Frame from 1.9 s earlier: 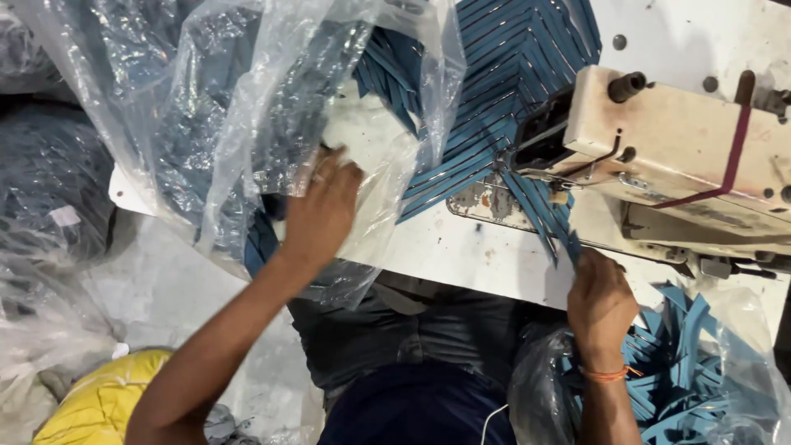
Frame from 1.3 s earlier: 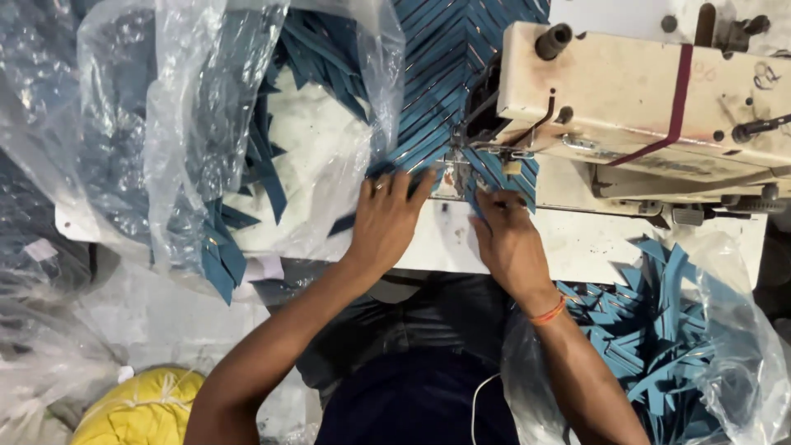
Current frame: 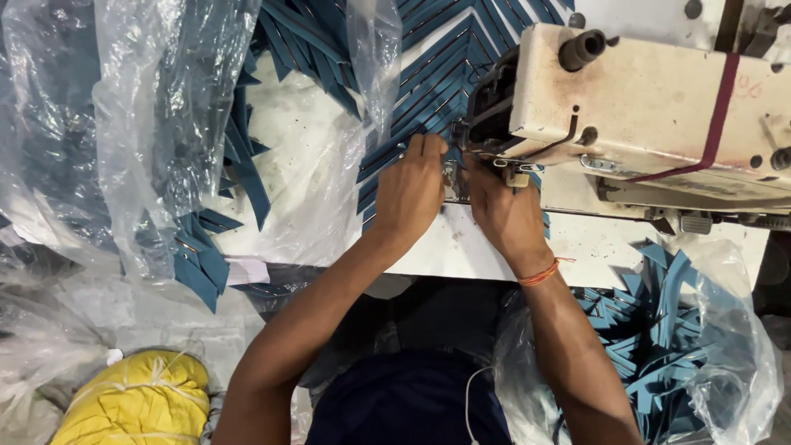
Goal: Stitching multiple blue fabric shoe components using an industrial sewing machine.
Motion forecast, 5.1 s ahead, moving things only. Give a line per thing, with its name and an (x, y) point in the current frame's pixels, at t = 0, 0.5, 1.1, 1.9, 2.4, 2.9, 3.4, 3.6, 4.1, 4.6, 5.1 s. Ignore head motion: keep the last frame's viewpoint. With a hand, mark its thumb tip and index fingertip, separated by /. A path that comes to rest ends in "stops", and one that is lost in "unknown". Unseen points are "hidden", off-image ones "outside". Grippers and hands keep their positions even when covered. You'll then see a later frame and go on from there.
chain of stitched blue V-shaped straps: (451, 68) (431, 53) (467, 79) (467, 79) (467, 79) (464, 71) (457, 70) (468, 88) (468, 88) (468, 88) (473, 74)
blue strip with metallic trim: (398, 177) (391, 160) (410, 185) hidden hidden hidden hidden hidden hidden hidden hidden
plain blue fabric strip: (504, 180) (493, 166) (512, 198) hidden hidden hidden hidden hidden hidden hidden hidden
blue strip with metallic trim: hidden hidden (290, 201) (404, 195) (407, 188) (406, 180) (404, 169) (405, 184) (405, 184) hidden hidden
plain blue fabric strip: hidden hidden (671, 275) (504, 184) (504, 183) (505, 182) (506, 168) (504, 191) (504, 191) hidden hidden
blue strip with metallic trim: hidden hidden hidden hidden hidden hidden hidden hidden (249, 158) (400, 191) (412, 187)
plain blue fabric strip: hidden hidden hidden (689, 269) (689, 269) (689, 269) (689, 269) (689, 269) (677, 250) (505, 187) (505, 177)
left hand: (438, 175)/(440, 152) (432, 134)/(427, 129) (272, 187)/(274, 167) (421, 192)/(445, 158) (437, 183)/(448, 150) (434, 176)/(448, 141) (439, 165)/(445, 132) (293, 156)/(285, 145) (260, 161)/(260, 161) (441, 169)/(449, 157) (449, 162)/(454, 148)
right hand: (472, 179)/(468, 161) (462, 154)/(464, 140) (670, 283)/(687, 289) (487, 193)/(481, 165) (475, 185)/(475, 161) (474, 176)/(476, 158) (476, 165)/(482, 147) (588, 228)/(594, 214) (680, 250)/(683, 243) (479, 196)/(487, 174) (478, 183)/(480, 166)

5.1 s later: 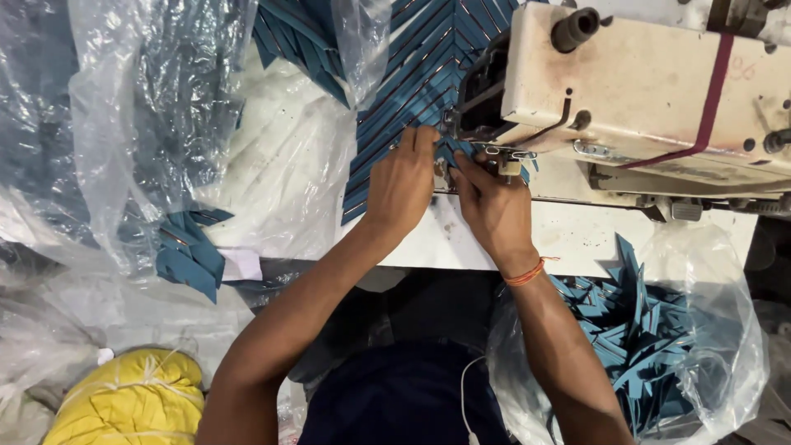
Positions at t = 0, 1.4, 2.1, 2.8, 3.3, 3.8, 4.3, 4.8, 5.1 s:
chain of stitched blue V-shaped straps: (439, 62) (426, 70) (426, 70) (437, 58) (426, 82) stops
plain blue fabric strip: (482, 168) (489, 183) hidden hidden hidden hidden hidden hidden hidden
blue strip with metallic trim: hidden (314, 90) (382, 176) (389, 162) (379, 180) (379, 180) hidden hidden hidden
plain blue fabric strip: hidden (632, 254) (495, 199) (493, 180) (481, 187) (481, 187) (481, 187) (481, 187) hidden
blue strip with metallic trim: hidden hidden hidden hidden hidden (347, 124) (357, 181) (377, 180) (380, 189)
plain blue fabric strip: hidden hidden hidden hidden hidden (619, 271) (519, 205) (543, 216) (533, 228)
left hand: (427, 155)/(431, 140) (316, 109)/(324, 89) (423, 160)/(424, 148) (419, 155)/(425, 134) (346, 83)/(354, 57) (346, 140)/(358, 119) (398, 170)/(401, 152) (409, 176)/(429, 144) (412, 189)/(424, 154)
right hand: (456, 175)/(458, 157) (633, 253)/(639, 252) (450, 180)/(455, 157) (449, 156)/(453, 140) (514, 192)/(524, 177) (611, 271)/(625, 269) (501, 191)/(502, 188) (511, 192)/(511, 183) (478, 202)/(463, 178)

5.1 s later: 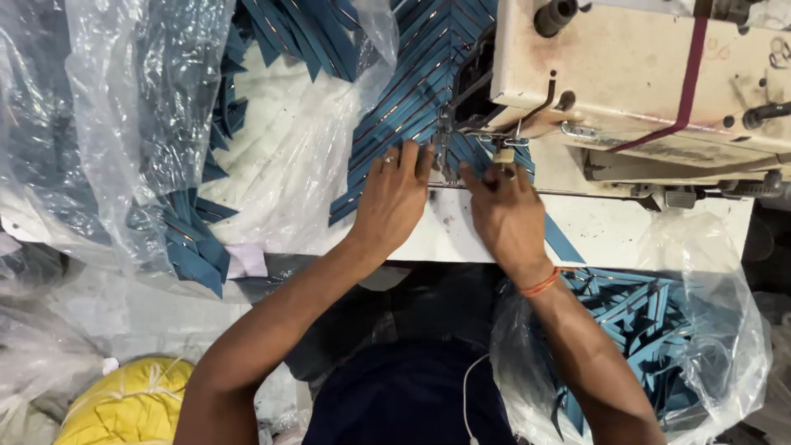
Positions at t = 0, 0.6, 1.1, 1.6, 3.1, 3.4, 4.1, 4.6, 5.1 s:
chain of stitched blue V-shaped straps: (435, 68) (435, 61) (438, 49) (445, 37) (445, 37) (445, 37) (447, 29) outside outside
blue strip with metallic trim: (381, 180) (385, 174) (386, 159) (388, 134) hidden hidden hidden hidden hidden
plain blue fabric strip: (534, 216) (530, 205) (533, 196) (493, 184) hidden hidden hidden hidden hidden
blue strip with metallic trim: hidden hidden hidden hidden (393, 164) (397, 159) (398, 157) (370, 160) (370, 160)
plain blue fabric strip: hidden hidden hidden hidden (498, 159) (495, 152) (493, 160) (475, 177) (475, 177)
left hand: (413, 180)/(424, 145) (423, 162)/(423, 135) (424, 144)/(428, 115) (397, 158)/(411, 129) (427, 153)/(434, 131) (423, 155)/(426, 139) (427, 135)/(429, 123) (304, 49)/(312, 39) (318, 53)/(326, 44)
right hand: (478, 191)/(463, 167) (480, 191)/(458, 152) (483, 171)/(459, 137) (504, 179)/(513, 161) (475, 174)/(463, 146) (478, 170)/(464, 146) (474, 158)/(460, 136) (574, 286)/(591, 282) (593, 293)/(603, 287)

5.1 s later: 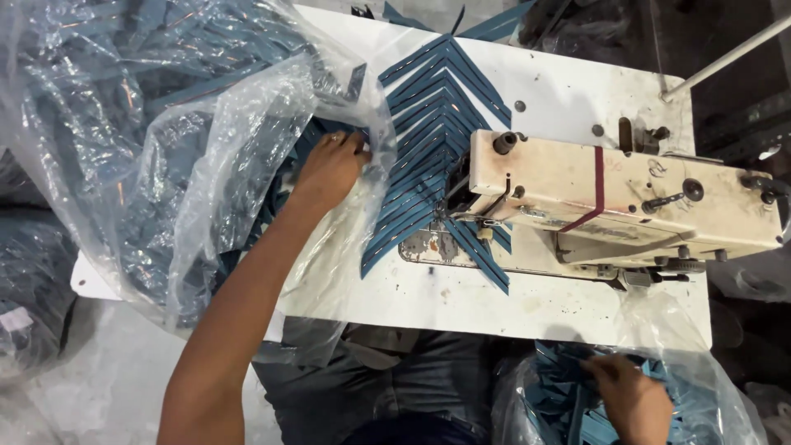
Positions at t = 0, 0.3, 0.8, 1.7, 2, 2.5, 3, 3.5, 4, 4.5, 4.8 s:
chain of stitched blue V-shaped straps: (435, 138) (435, 138) (435, 138) (435, 138) (464, 137) (456, 130) (472, 163) (472, 163) (472, 163) (472, 163) (474, 154)
blue strip with metallic trim: (356, 138) (372, 152) (396, 248) (410, 241) (409, 240) (405, 233) (422, 247) (422, 247) hidden hidden hidden
plain blue fabric strip: (587, 365) (581, 339) (513, 264) (504, 256) (500, 253) (498, 246) (501, 256) (501, 256) hidden hidden hidden
blue strip with metallic trim: hidden hidden hidden hidden hidden hidden (338, 154) (371, 173) (411, 251) (412, 244) (412, 240)
plain blue fabric strip: hidden hidden hidden hidden hidden hidden hidden (602, 355) (505, 263) (507, 259) (505, 256)
left hand: (357, 162)/(363, 155) (353, 152)/(356, 145) (429, 245)/(440, 214) (439, 231)/(442, 214) (437, 229)/(443, 212) (436, 223)/(442, 202) (341, 126)/(340, 125) (379, 189)/(397, 184) (441, 240)/(442, 226) (442, 240)/(444, 221) (444, 235)/(445, 217)
right hand: (589, 367)/(597, 362) (578, 303)/(597, 283) (510, 275)/(517, 256) (470, 245)/(465, 225) (470, 241)/(465, 225) (466, 229)/(468, 223) (590, 370)/(595, 355) (601, 358)/(610, 352) (476, 256)/(471, 227) (472, 246)/(471, 229) (473, 246)/(469, 227)

